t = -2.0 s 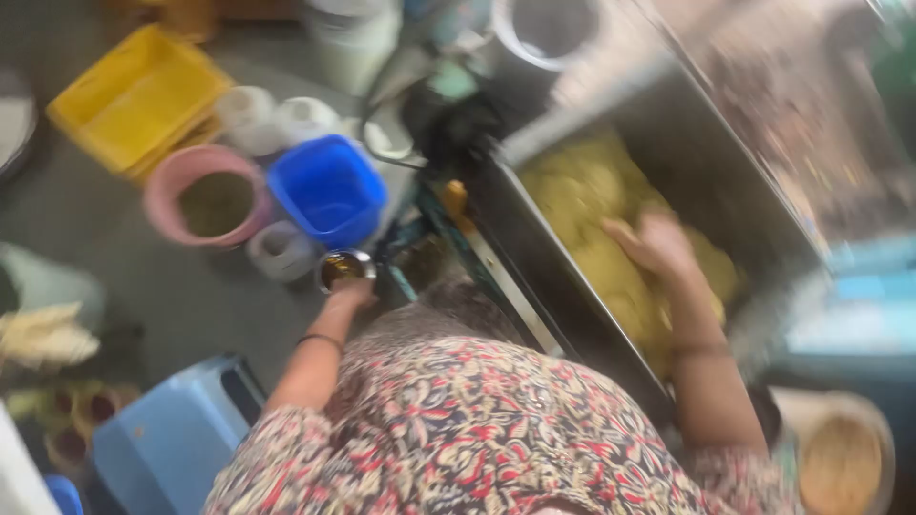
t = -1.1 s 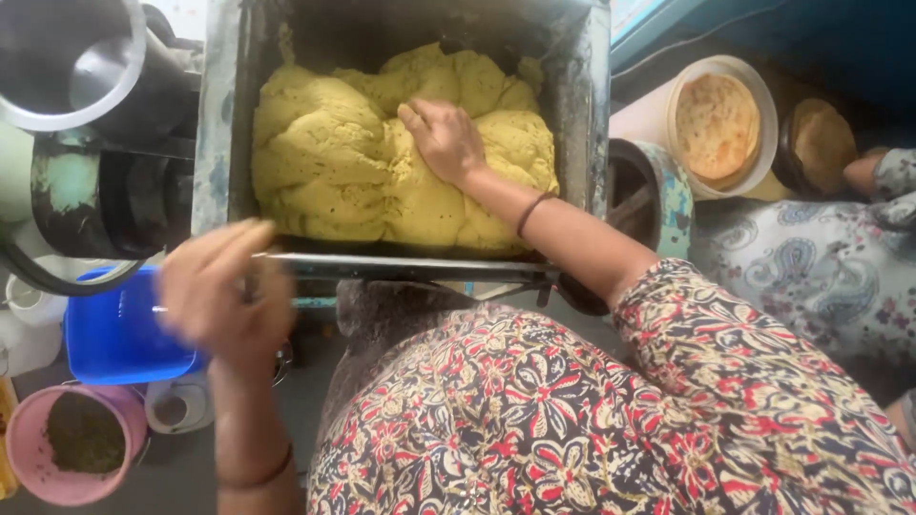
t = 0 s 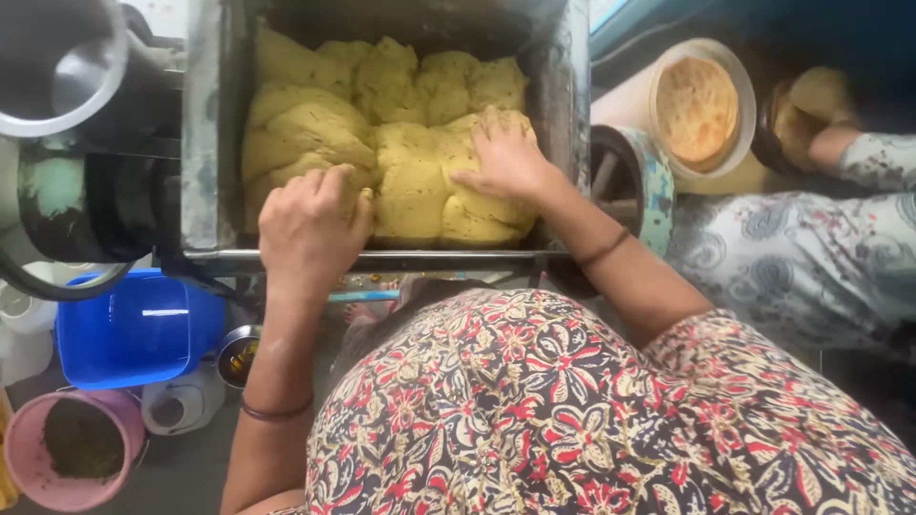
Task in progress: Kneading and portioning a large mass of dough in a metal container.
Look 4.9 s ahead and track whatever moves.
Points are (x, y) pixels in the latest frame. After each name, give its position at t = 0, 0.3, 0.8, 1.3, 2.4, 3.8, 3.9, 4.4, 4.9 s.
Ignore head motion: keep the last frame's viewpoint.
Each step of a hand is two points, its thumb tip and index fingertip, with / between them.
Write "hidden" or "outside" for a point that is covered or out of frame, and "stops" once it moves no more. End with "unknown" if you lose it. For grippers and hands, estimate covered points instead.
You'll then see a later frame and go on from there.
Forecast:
large mass of yellow dough: (389, 146) (404, 151) (397, 138) (412, 142) (442, 144) (441, 141) (434, 142) (455, 136) (440, 134)
left hand: (365, 195)/(348, 176) (420, 176)/(403, 142) (510, 139)/(513, 119) (549, 182)/(537, 142) (472, 262)/(479, 236) (580, 198)/(557, 167) (577, 189)/(547, 169) (546, 216)/(547, 201) (426, 236)/(433, 220)
right hand: (454, 175)/(481, 120) (468, 197)/(482, 137) (526, 214)/(542, 203) (606, 181)/(634, 164) (597, 188)/(608, 181) (638, 190)/(670, 169) (629, 192)/(663, 171) (635, 173)/(647, 168) (446, 260)/(453, 183)

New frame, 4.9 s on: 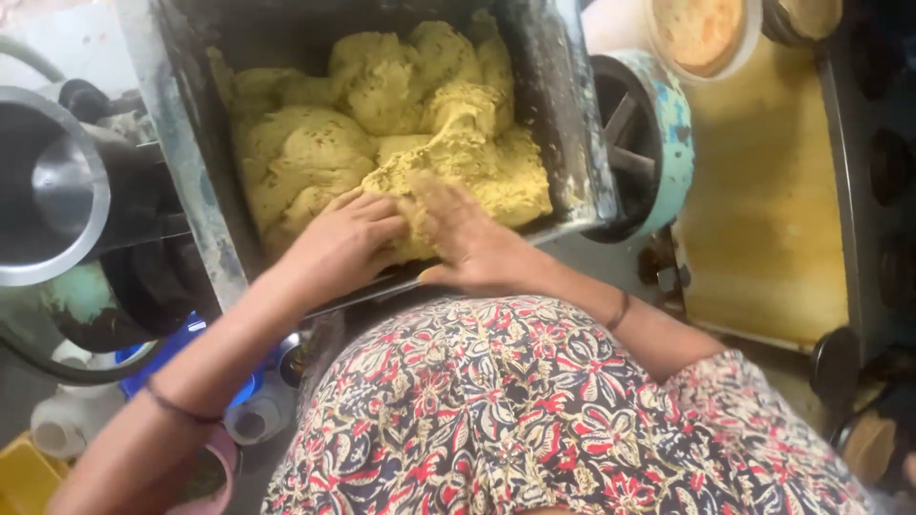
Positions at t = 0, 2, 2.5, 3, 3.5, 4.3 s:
large mass of yellow dough: (384, 143) hidden hidden (336, 246) (274, 288) (327, 244)
left hand: (397, 258)/(401, 237) (184, 307)/(158, 308) (174, 309)/(159, 305) (179, 300)/(155, 280) (193, 310)/(170, 297) (193, 308)/(171, 290)

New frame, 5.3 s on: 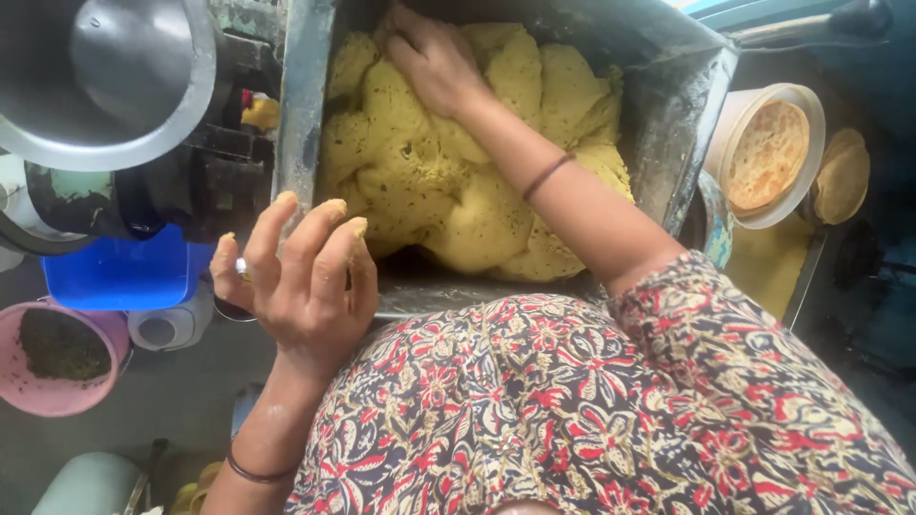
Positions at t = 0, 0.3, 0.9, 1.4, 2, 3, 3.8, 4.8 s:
large mass of yellow dough: (469, 150) (469, 143) (469, 128) (477, 170) (479, 177) (507, 171) (496, 167) (479, 163)
left hand: (353, 231)/(357, 227) (358, 220)/(367, 210) (362, 219)/(371, 211) (372, 223)/(386, 215) (364, 229)/(377, 224) (360, 279)/(273, 253) (373, 278)/(306, 267) (360, 267)/(331, 256)

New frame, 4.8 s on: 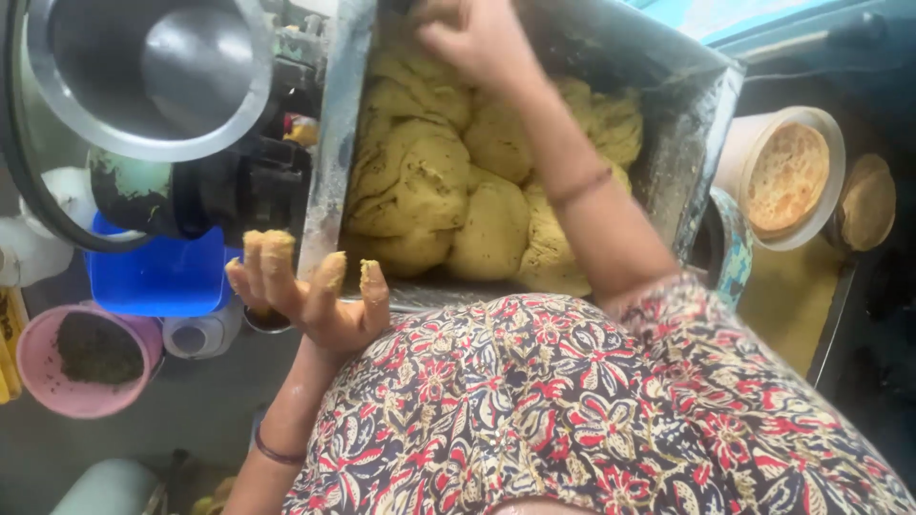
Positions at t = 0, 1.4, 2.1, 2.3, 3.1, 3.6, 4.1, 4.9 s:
large mass of yellow dough: (487, 172) (476, 163) (492, 167) (495, 176) (495, 149) (492, 162) (532, 148) (470, 126)
left hand: (365, 266)/(338, 254) (351, 236)/(347, 215) (351, 215)/(363, 191) (348, 220)/(364, 200) (363, 227)/(370, 208) (362, 226)/(379, 210) (616, 116)/(625, 104) (628, 117)/(621, 90)
right hand: (420, 40)/(426, 57) (430, 35)/outside (394, 61)/(402, 30) (457, 105)/(445, 92) (442, 210)/(446, 188) (521, 267)/(552, 219) (622, 237)/(644, 216) (663, 245)/(685, 232)

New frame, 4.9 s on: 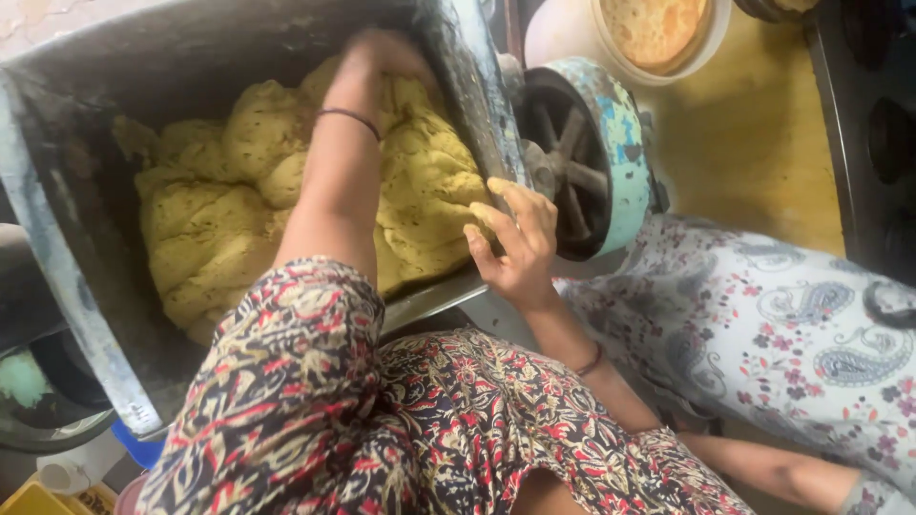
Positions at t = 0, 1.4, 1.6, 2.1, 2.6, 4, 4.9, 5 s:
large mass of yellow dough: (308, 200) (335, 201) (338, 197) (336, 192) (336, 222) (325, 202) (313, 215) (295, 225)
left hand: (427, 93)/(412, 70) (384, 225)/(395, 187) (412, 228)/(415, 210) (400, 226)/(401, 212) (439, 117)/(409, 94) (372, 160)/(363, 144) (204, 313)/(199, 296) (201, 292)/(193, 287)
right hand: (470, 229)/(478, 205) (504, 241)/(527, 211) (502, 242)/(524, 213) (506, 239)/(523, 214) (509, 243)/(521, 220) (497, 233)/(506, 213) (390, 274)/(343, 182) (390, 259)/(338, 177)

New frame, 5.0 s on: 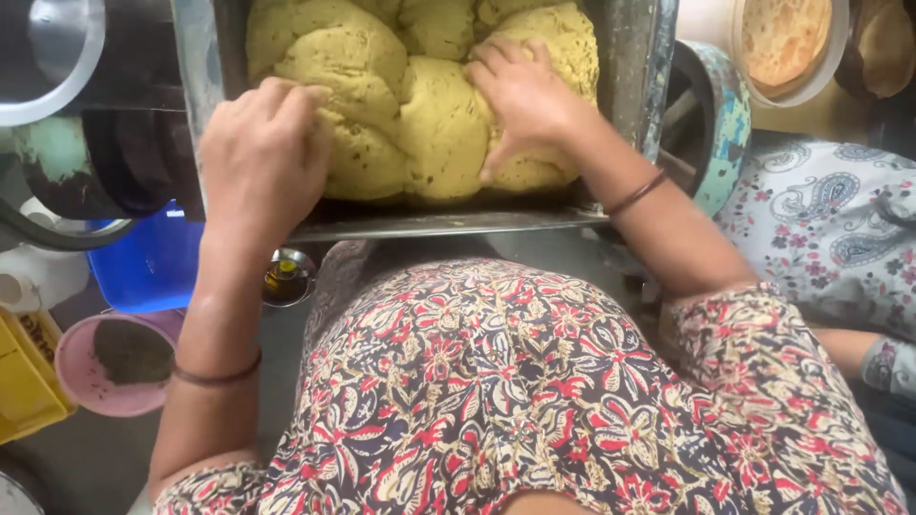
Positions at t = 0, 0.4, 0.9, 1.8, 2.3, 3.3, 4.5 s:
large mass of yellow dough: (422, 93) (379, 81) (380, 98) (363, 106) (366, 114) (388, 221) (388, 221)
left hand: (321, 117)/(315, 108) (299, 121)/(291, 70) (325, 103)/(327, 64) (280, 203)/(276, 178) (278, 200)/(280, 174) (424, 125)/(421, 64) (472, 98)/outside
right hand: (487, 174)/(471, 64) (423, 195)/(419, 132) (404, 177)/(388, 118) (372, 170)/(374, 69) (299, 84)/(305, 35) (460, 104)/(440, 81) (469, 14)/outside

